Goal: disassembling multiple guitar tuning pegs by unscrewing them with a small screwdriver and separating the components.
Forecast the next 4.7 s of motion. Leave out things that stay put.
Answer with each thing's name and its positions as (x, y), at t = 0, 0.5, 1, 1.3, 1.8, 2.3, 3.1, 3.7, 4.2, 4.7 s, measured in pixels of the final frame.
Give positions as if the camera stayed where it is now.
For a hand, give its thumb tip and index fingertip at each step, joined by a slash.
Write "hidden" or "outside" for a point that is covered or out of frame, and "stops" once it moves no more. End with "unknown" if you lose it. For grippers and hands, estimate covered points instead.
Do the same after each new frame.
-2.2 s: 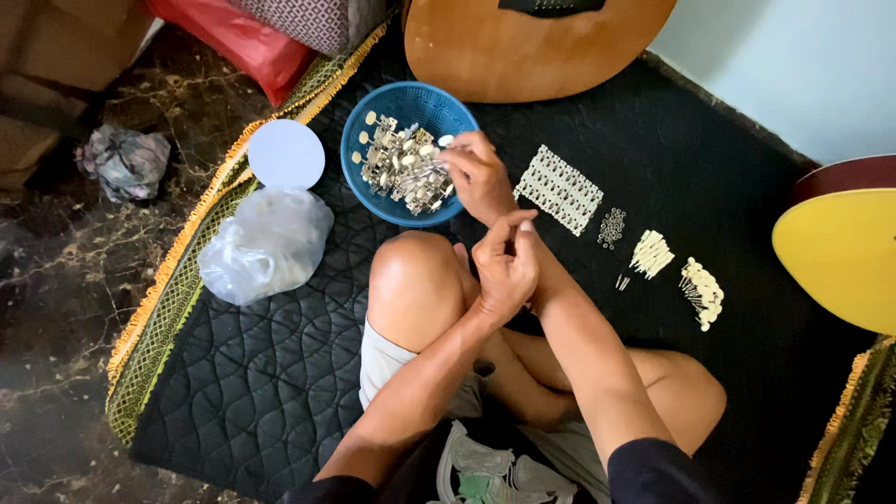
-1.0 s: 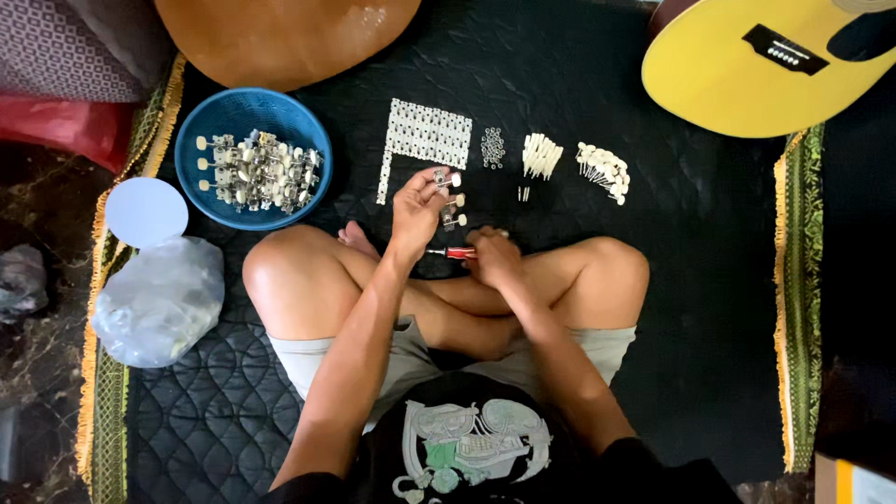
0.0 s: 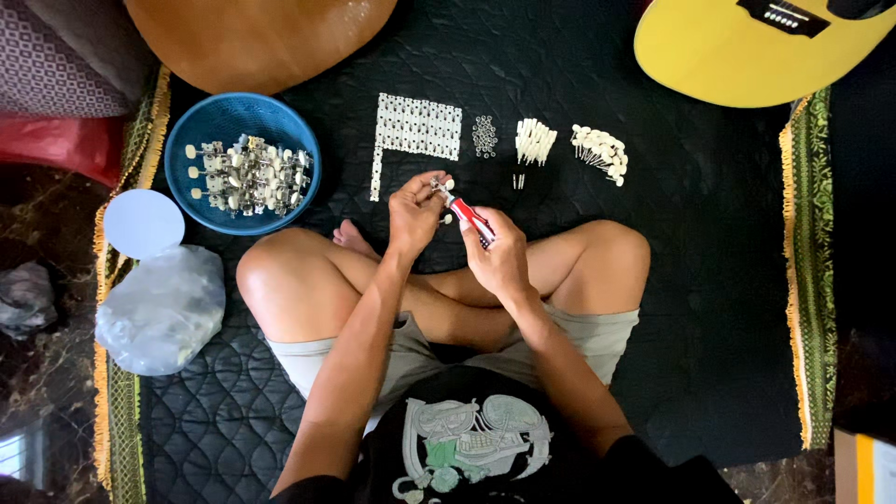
flag-patterned screwdriver: (468, 216) (467, 216) (461, 222) (458, 221) (463, 210) (469, 204) (464, 203) stops
right hand: (463, 223)/(468, 211) (460, 225)/(467, 212) (464, 218)/(450, 226) (454, 227)/(462, 203) (475, 206)/(481, 217) (465, 217)/(475, 197) (467, 202)/(476, 199) (462, 206)/(480, 182) (459, 210)/(465, 193) (456, 210)/(470, 184)

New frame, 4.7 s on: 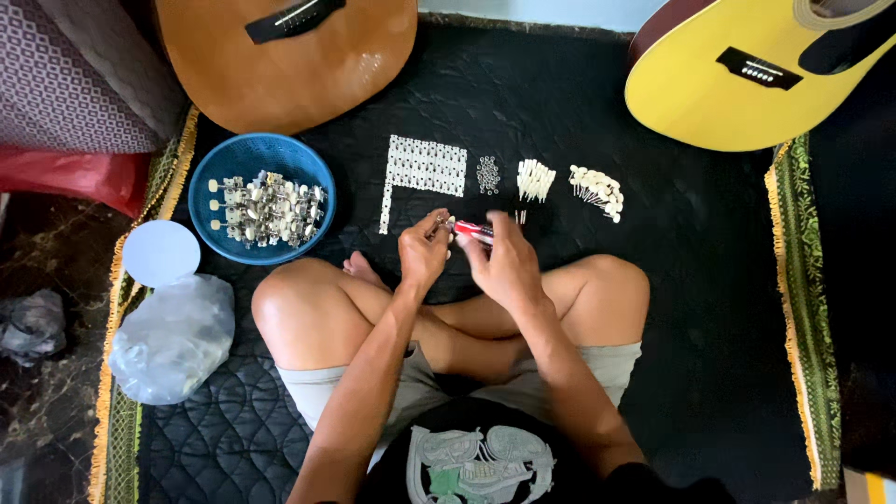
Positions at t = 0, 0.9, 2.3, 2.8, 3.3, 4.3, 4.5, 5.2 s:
three-peg metal tuner strip: (444, 227) (443, 226) (446, 228) (446, 230) (447, 235) (448, 246) (453, 249) (454, 261)
flag-patterned screwdriver: (472, 231) (469, 229) (471, 230) (473, 226) (472, 231) (471, 274) stops
small metal gear with screw: hidden hidden hidden hidden hidden (444, 222) (456, 225) (479, 224)
cream tuning knob with worm shaft: hidden hidden hidden hidden hidden (459, 226) (461, 233) (467, 245)
left hand: (449, 227)/(449, 211) (447, 224)/(447, 209) (449, 224)/(448, 214) (450, 225)/(449, 213) (450, 227)/(449, 216) (453, 228)/(451, 219) (459, 231)/(458, 221) (467, 252)/(467, 238)
right hand: (466, 241)/(479, 217) (471, 243)/(471, 222) (472, 240)/(470, 225) (473, 236)/(481, 219) (478, 244)/(473, 230) (481, 242)/(478, 241) (467, 228)/(461, 213) (478, 226)/(471, 223)

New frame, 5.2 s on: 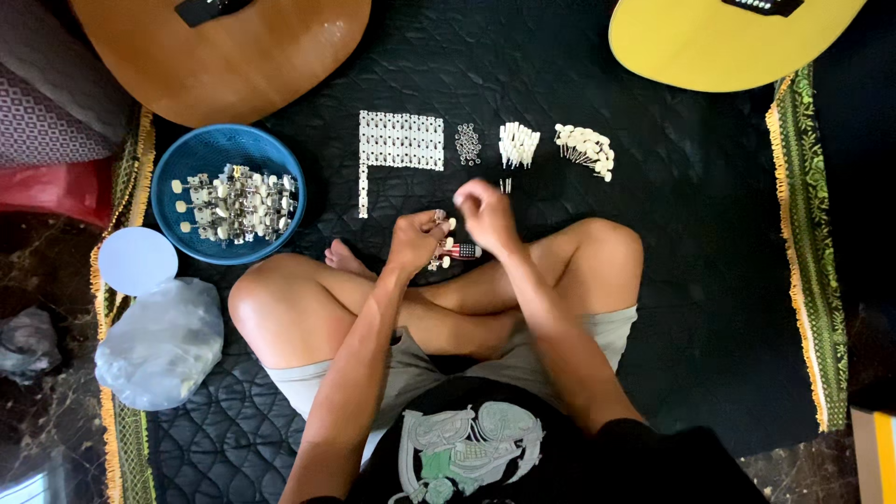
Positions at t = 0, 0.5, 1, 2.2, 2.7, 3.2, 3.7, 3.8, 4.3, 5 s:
three-peg metal tuner strip: (438, 241) (439, 238) (440, 237) (442, 233) (440, 236) (439, 235) (435, 234) stops
small metal gear with screw: (459, 200) (467, 162) (462, 161) (469, 166) (469, 166) (469, 166) (469, 166) (469, 166) hidden hidden
cream tuning knob with worm shaft: (451, 223) (451, 221) (453, 220) (457, 215) (455, 218) (458, 214) (592, 137) (613, 137) (599, 166) (611, 178)
left hand: (451, 230)/(451, 215) (448, 226)/(445, 215) (449, 224)/(446, 211) (451, 225)/(450, 211) (449, 226)/(450, 213) (449, 227)/(450, 219) (442, 226)/(443, 218) (442, 224)/(445, 215) stops
right hand: (459, 201)/(452, 200) (467, 169)/(467, 171) (461, 167)/(466, 169) (518, 176)/(522, 176) (495, 176)/(499, 179) (455, 212)/(451, 210) (598, 135)/(593, 133) (612, 136)/(608, 133) (604, 169)/(603, 159) (614, 176)/(611, 169)

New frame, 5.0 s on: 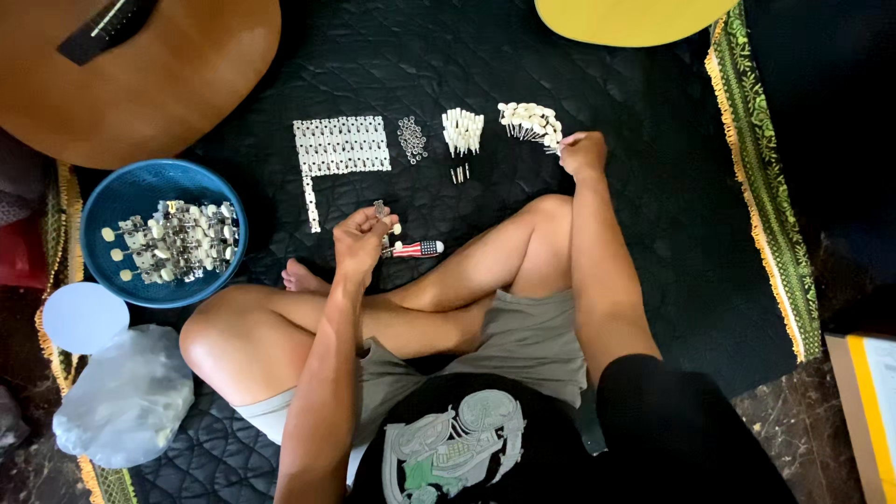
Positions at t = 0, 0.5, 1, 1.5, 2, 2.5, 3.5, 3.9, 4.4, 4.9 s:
three-peg metal tuner strip: (384, 228) (382, 227) (389, 226) (397, 227) (391, 216) (369, 209) (361, 204) (363, 202) (370, 207) (369, 207)
flag-patterned screwdriver: (416, 249) (416, 249) (416, 249) (416, 249) (416, 249) (407, 237) (396, 232) (397, 237) (398, 234) (395, 227)
left hand: (389, 219)/(390, 209) (388, 220)/(388, 209) (391, 218)/(390, 207) (393, 221)/(397, 206) (401, 226)/(404, 207) (380, 216)/(376, 198) (374, 212)/(368, 194) (368, 209)/(365, 188) (379, 214)/(376, 197) (380, 213)/(375, 198)
right hand: (564, 146)/(560, 139) (567, 157)/(565, 147) (411, 232)/(407, 212) (412, 229)/(408, 223) (408, 216)/(405, 211) (418, 250)/(422, 239) (397, 239)/(404, 229) (407, 223)/(396, 242) (394, 242)/(388, 225) (405, 224)/(417, 232)

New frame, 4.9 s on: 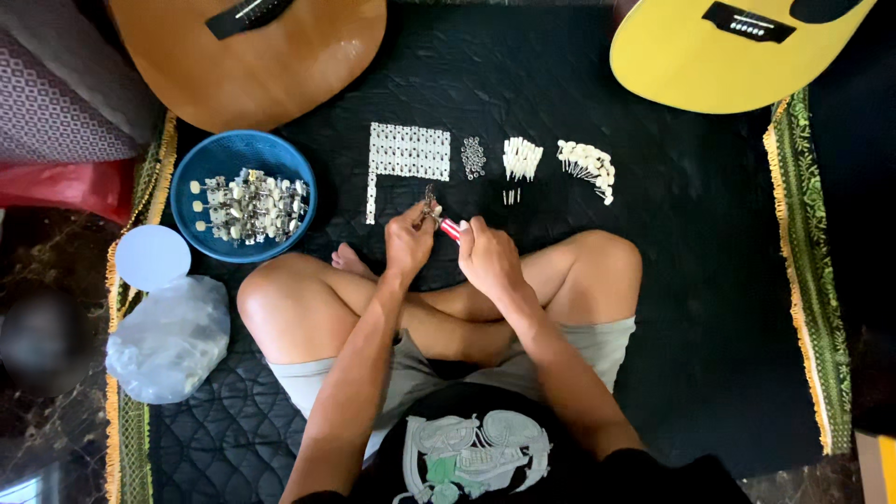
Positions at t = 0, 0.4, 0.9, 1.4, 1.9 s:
right hand: (461, 228)/(468, 239) (455, 222)/(464, 223) (447, 233)/(442, 216) (452, 220)/(463, 212) (452, 229)/(453, 208)

